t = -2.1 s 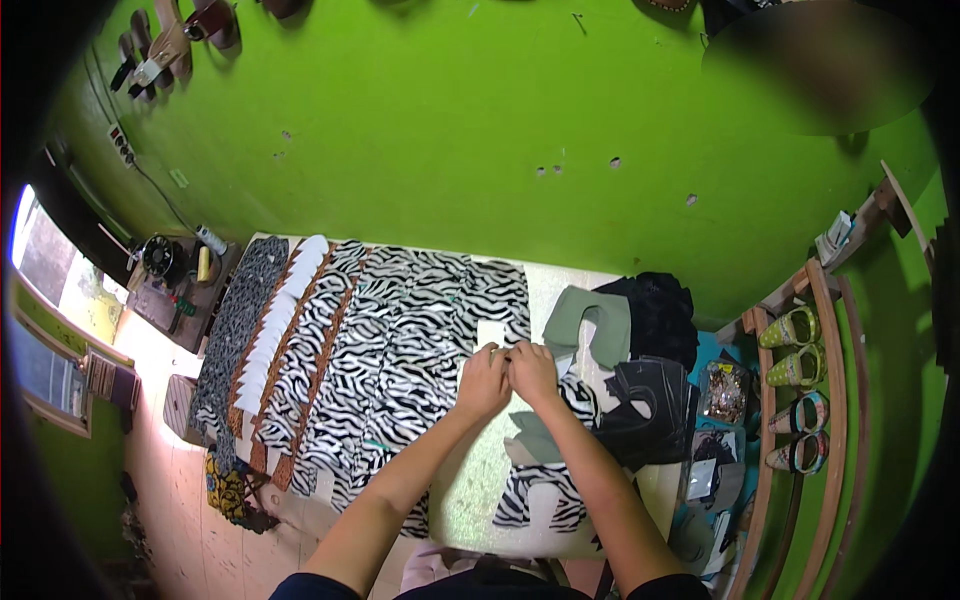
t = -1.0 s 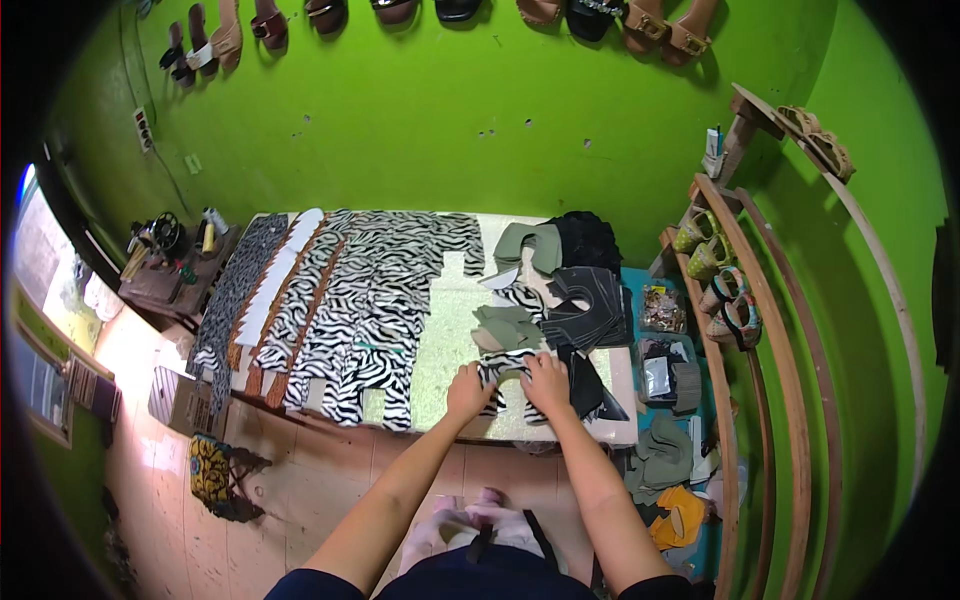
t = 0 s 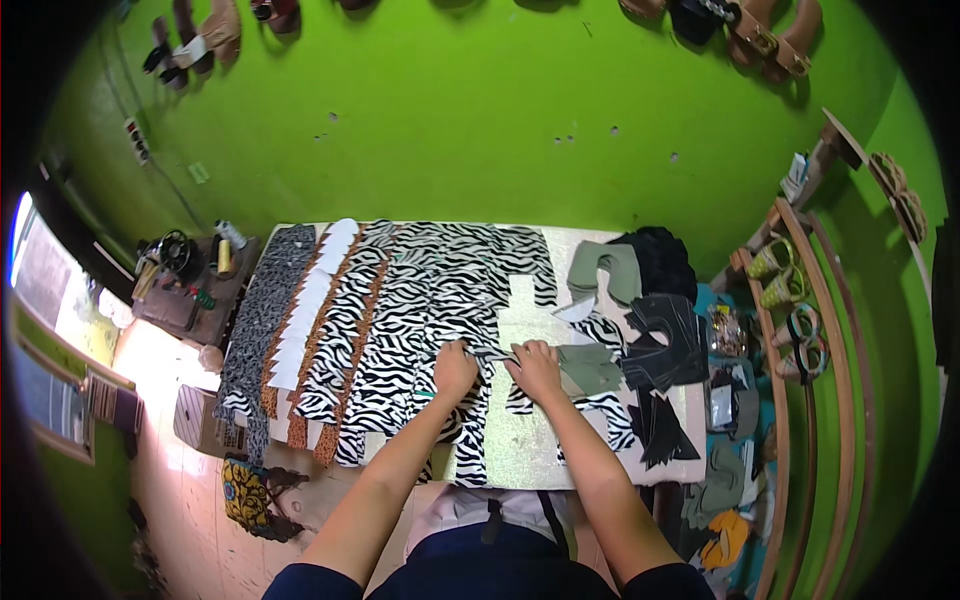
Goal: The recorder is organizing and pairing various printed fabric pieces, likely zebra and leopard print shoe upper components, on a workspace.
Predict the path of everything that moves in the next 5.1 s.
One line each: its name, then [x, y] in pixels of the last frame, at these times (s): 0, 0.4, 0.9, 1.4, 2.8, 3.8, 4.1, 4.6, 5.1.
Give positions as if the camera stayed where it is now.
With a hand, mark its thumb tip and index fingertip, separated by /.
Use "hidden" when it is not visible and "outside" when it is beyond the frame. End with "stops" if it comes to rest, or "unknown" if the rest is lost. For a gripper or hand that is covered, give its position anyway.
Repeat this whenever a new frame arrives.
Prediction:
U-shaped zebra print fabric piece: [492, 355] [512, 367] [513, 369] [513, 369] [510, 377] [518, 270] [516, 278] [523, 282] [523, 282]
small zebra print strap with white backing: [576, 310] [574, 315] [568, 318] [520, 338] [510, 370] [517, 270] [516, 278] hidden hidden
left hand: [470, 356]/[464, 346] [509, 346]/[506, 337] [527, 328]/[529, 341] [504, 339]/[505, 336] [492, 367]/[496, 357] [514, 305]/[516, 282] [514, 311]/[513, 288] [535, 358]/[533, 355] [572, 422]/[555, 394]
right hand: [510, 362]/[516, 346] [580, 322]/[597, 314] [570, 321]/[574, 317] [542, 336]/[527, 325] [521, 379]/[524, 369] [513, 307]/[523, 285] [515, 311]/[524, 291] [543, 359]/[544, 349] [593, 416]/[605, 392]

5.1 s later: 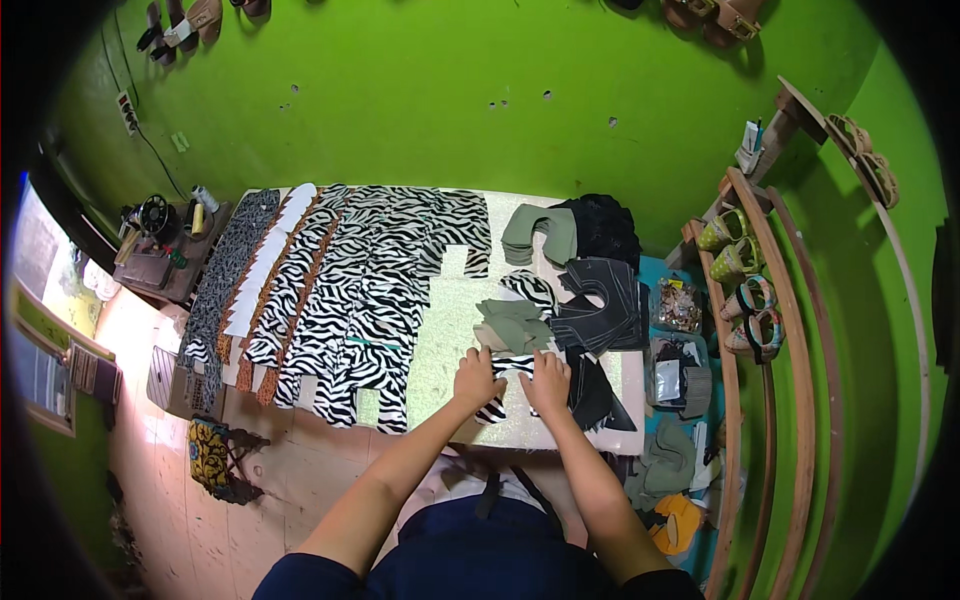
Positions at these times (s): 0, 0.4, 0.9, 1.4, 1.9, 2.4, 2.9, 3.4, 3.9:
U-shaped zebra print fabric piece: [513, 363] [509, 370] [493, 339] [423, 292] [448, 290] [445, 287] [445, 287] [431, 294] [433, 294]
small zebra print strap with white backing: hidden hidden hidden [527, 286] [521, 286] [505, 287] [445, 288] [437, 299] [439, 301]
left hand: [501, 380]/[484, 351] [486, 386]/[478, 364] [482, 350]/[475, 341] [412, 308]/[404, 291] [453, 310]/[454, 292] [491, 302]/[492, 284] [431, 290]/[428, 288] [423, 311]/[420, 310] [424, 312]/[423, 297]
right hand: [524, 376]/[536, 352] [525, 376]/[529, 353] [515, 341]/[522, 316] [448, 313]/[459, 294] [526, 298]/[536, 283] [517, 300]/[519, 291] [461, 300]/[462, 288] [454, 312]/[453, 295] [455, 317]/[459, 301]

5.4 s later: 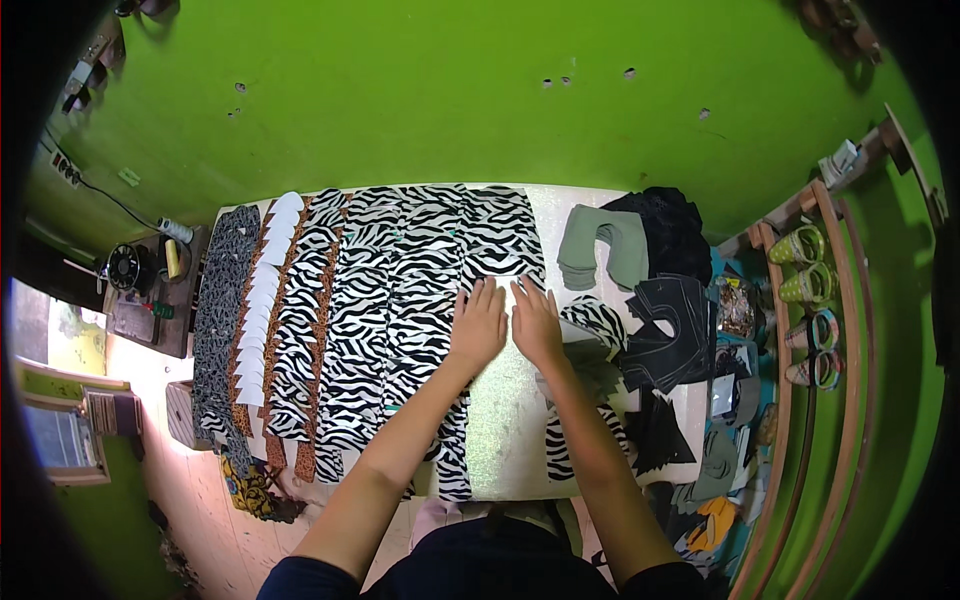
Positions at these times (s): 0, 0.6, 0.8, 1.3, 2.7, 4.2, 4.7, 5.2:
U-shaped zebra print fabric piece: [561, 420] [561, 420] [571, 415] [560, 429] [507, 356] [507, 356] [483, 345] [484, 346]
small zebra print strap with white backing: hidden [594, 320] [594, 320] [594, 320] [576, 314] [525, 324] [479, 334] [481, 336]
left hand: [503, 314]/[498, 286] [555, 437]/[542, 413] [558, 433]/[537, 402] [543, 422]/[528, 416] [539, 325]/[542, 322] [502, 326]/[491, 323] [459, 345]/[457, 333] [456, 347]/[453, 332]
right hand: [517, 309]/[518, 282] [600, 416]/[608, 394] [588, 413]/[590, 389] [576, 418]/[581, 398] [589, 321]/[593, 311] [534, 327]/[537, 310] [497, 342]/[496, 324] [500, 345]/[503, 328]

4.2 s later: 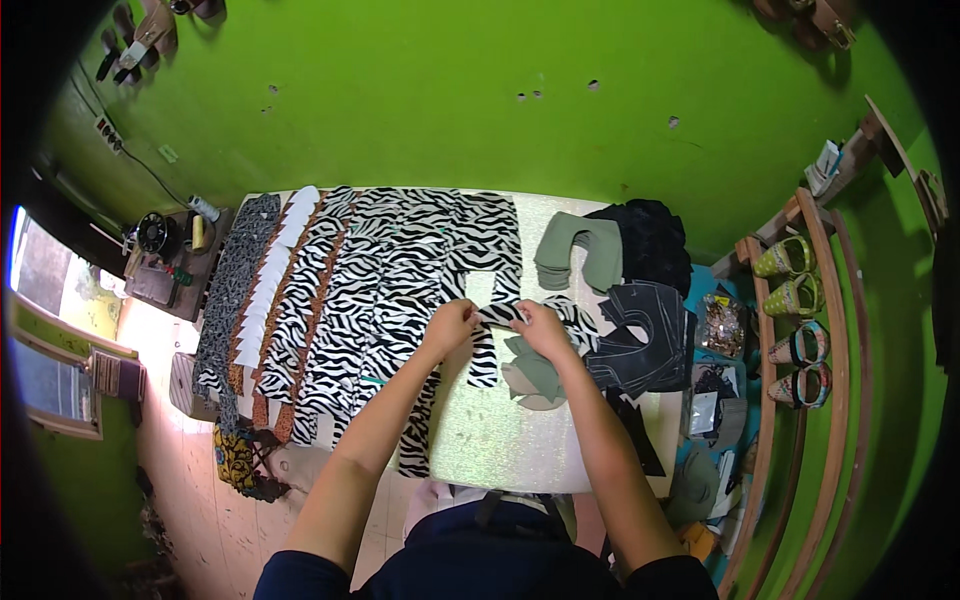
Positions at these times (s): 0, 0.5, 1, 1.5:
U-shaped zebra print fabric piece: [478, 336] [459, 332] stops
small zebra print strap with white backing: [498, 315] [459, 323] stops
left hand: [480, 318]/[471, 315] [441, 334]/[441, 323] [439, 336]/[437, 322] [441, 327]/[450, 314]
right hand: [510, 321]/[515, 307] [477, 335]/[479, 319] [480, 338]/[484, 323] [484, 334]/[487, 322]

